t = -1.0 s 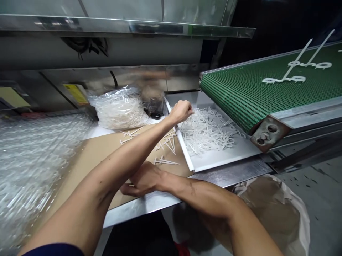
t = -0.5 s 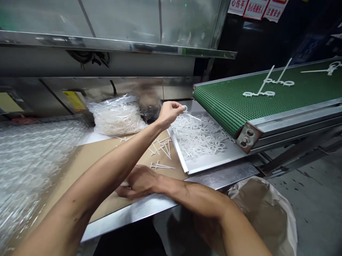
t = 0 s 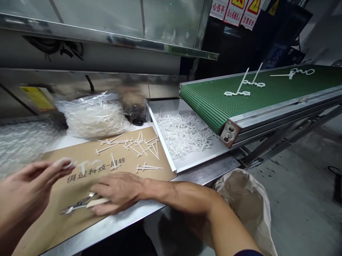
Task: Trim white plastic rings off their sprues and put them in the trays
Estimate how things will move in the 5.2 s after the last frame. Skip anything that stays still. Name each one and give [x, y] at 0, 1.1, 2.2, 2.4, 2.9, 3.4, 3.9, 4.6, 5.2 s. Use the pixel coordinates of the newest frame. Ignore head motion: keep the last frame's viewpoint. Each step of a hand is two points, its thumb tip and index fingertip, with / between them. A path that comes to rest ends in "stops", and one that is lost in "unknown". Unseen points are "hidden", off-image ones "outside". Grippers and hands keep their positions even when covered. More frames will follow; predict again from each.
cream-handled cutters: [85, 203] [90, 193] [89, 200] [88, 200] [89, 199] [90, 198] [90, 198] [86, 199] [86, 199]
white plastic sprue: [84, 164] [71, 185] [82, 185] [82, 185] [83, 185] [84, 186] [101, 157] stops
white plastic ring: [63, 164] [50, 199] [59, 202] [60, 202] [61, 202] [63, 201] [54, 206] stops
white plastic ring: [97, 164] [99, 172] [115, 171] [115, 171] [115, 172] [117, 169] [121, 163] [126, 155] [126, 155]
left hand: [66, 169]/[57, 174] [55, 202]/[52, 195] [70, 205]/[55, 198] [71, 205]/[56, 198] [73, 205]/[57, 198] [72, 204]/[58, 199] [66, 206]/[49, 201] [67, 206]/[45, 205] [67, 206]/[45, 206]
right hand: [88, 214]/[92, 194] [91, 199]/[87, 199] [88, 201]/[88, 214] [88, 202]/[89, 215] [89, 201]/[90, 215] [90, 201]/[97, 213] [90, 198]/[97, 212] [85, 200]/[96, 212] [85, 199]/[98, 213]

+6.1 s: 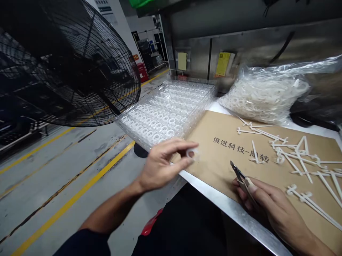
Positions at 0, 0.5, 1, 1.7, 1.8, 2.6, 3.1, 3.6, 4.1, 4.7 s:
cream-handled cutters: [242, 178] [239, 178] [240, 184] [236, 185] [236, 184] [248, 172] [246, 175] [246, 176] [246, 175] [246, 171]
white plastic sprue: hidden hidden hidden [250, 152] [241, 150] [240, 151] [246, 157] [247, 158] [247, 158] [334, 204]
white plastic ring: [192, 154] [170, 113] hidden hidden hidden hidden hidden hidden hidden hidden
white plastic ring: [280, 158] [280, 158] [261, 154] [238, 150] [230, 149] [227, 155] [229, 159] stops
left hand: [193, 156]/[198, 141] [180, 115]/[182, 114] [271, 152]/[272, 147] [243, 150]/[239, 146] [233, 151]/[232, 147] [227, 157]/[228, 149] [230, 163]/[231, 154] [231, 164]/[234, 155] [232, 164]/[234, 156] [233, 166]/[232, 156]
right hand: [246, 182]/[242, 197] [245, 181]/[239, 196] [245, 192]/[243, 203] [246, 198]/[244, 206] [245, 196]/[244, 206] [254, 180]/[254, 196] [250, 180]/[244, 191] [251, 180]/[244, 191] [251, 180]/[244, 192] [251, 177]/[243, 190]

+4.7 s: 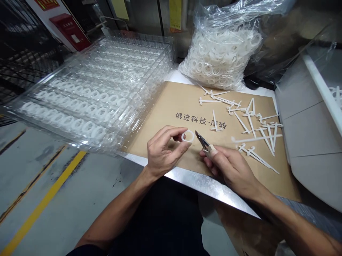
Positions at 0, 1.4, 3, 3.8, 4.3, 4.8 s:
cream-handled cutters: [205, 144] [203, 146] [206, 151] [181, 175] [178, 171] [183, 172]
right hand: [208, 149]/[203, 162] [208, 151]/[203, 164] [206, 152]/[198, 164] [185, 187]/[187, 171] [183, 182]/[183, 164] [188, 184]/[186, 165]

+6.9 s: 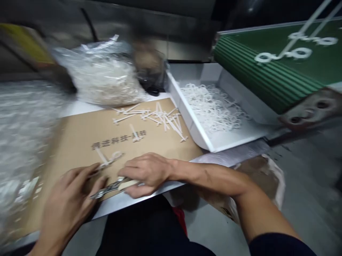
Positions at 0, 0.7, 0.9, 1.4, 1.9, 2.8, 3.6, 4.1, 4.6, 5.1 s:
cream-handled cutters: [114, 187] [118, 187] [116, 187] [120, 177] [119, 174] stops
white plastic sprue: [106, 161] [113, 172] [114, 175] [113, 159] [126, 155] [129, 156] [131, 155] [131, 155] [131, 153] [170, 146]
white plastic ring: hidden [97, 182] [94, 187] [80, 180] [86, 179] [87, 179] [90, 178] [91, 178] [91, 178] [90, 181]
white plastic ring: [116, 155] [125, 167] [127, 169] [122, 148] [132, 146] [133, 146] [134, 146] [135, 147] [137, 143] [166, 151]
left hand: [103, 180]/[104, 165] [95, 191]/[101, 181] [94, 191]/[99, 178] [86, 182]/[80, 174] [98, 179]/[82, 173] [98, 179]/[83, 173] [102, 179]/[86, 173] [102, 179]/[88, 172] [103, 179]/[91, 173] [101, 182]/[87, 177]
right hand: [123, 191]/[121, 178] [128, 188]/[121, 181] [127, 188]/[118, 180] [121, 181]/[114, 180] [120, 179]/[120, 185] [119, 179]/[125, 188] [120, 177]/[129, 187] [120, 177]/[129, 187] [118, 176]/[129, 188] [120, 173]/[134, 185]

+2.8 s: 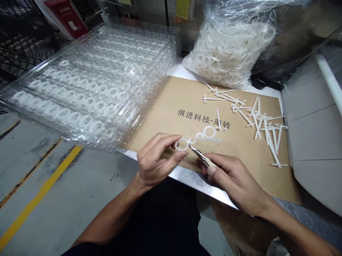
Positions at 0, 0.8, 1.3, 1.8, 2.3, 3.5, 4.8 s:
white plastic sprue: [199, 137] [201, 138] [201, 138] [203, 136] [261, 161] stops
white plastic ring: [182, 144] [184, 145] [185, 145] [185, 145] [184, 148] [186, 146] [55, 34]
white plastic ring: [209, 132] [211, 132] [211, 133] [215, 132] [250, 163] stops
left hand: [187, 150]/[183, 138] [190, 151]/[185, 139] [190, 152]/[186, 139] [192, 153]/[187, 141] [191, 155]/[184, 144] [191, 155]/[185, 140] [61, 30]/[56, 39]
right hand: [205, 164]/[204, 174] [206, 162]/[206, 177] [207, 162]/[207, 177] [205, 160]/[207, 178] [207, 157]/[212, 179] [207, 160]/[212, 177] [204, 158]/[200, 173]

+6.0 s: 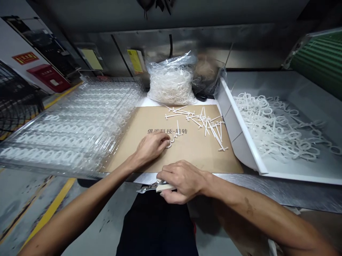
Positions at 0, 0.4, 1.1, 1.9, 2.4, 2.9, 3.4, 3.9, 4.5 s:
cream-handled cutters: [155, 188] [161, 171] [170, 147] [172, 149] [172, 148] [172, 149] [170, 146] stops
white plastic sprue: [177, 136] [176, 133] [164, 131] [170, 135] [171, 136] [172, 136] [199, 135] hidden hidden
white plastic ring: [168, 144] [166, 141] [153, 139] stops
left hand: [168, 141]/[170, 141] [165, 144]/[164, 142] [153, 142]/[152, 138] [156, 146]/[154, 139] [156, 146]/[155, 139] [156, 145]/[156, 140] [156, 145]/[154, 140] stops
right hand: [162, 193]/[161, 184] [165, 178]/[161, 176] [171, 150]/[170, 158] [172, 151]/[173, 159] [172, 151]/[173, 160] [172, 151]/[172, 161] [173, 149]/[179, 162] [173, 150]/[178, 162] [172, 149]/[175, 161]

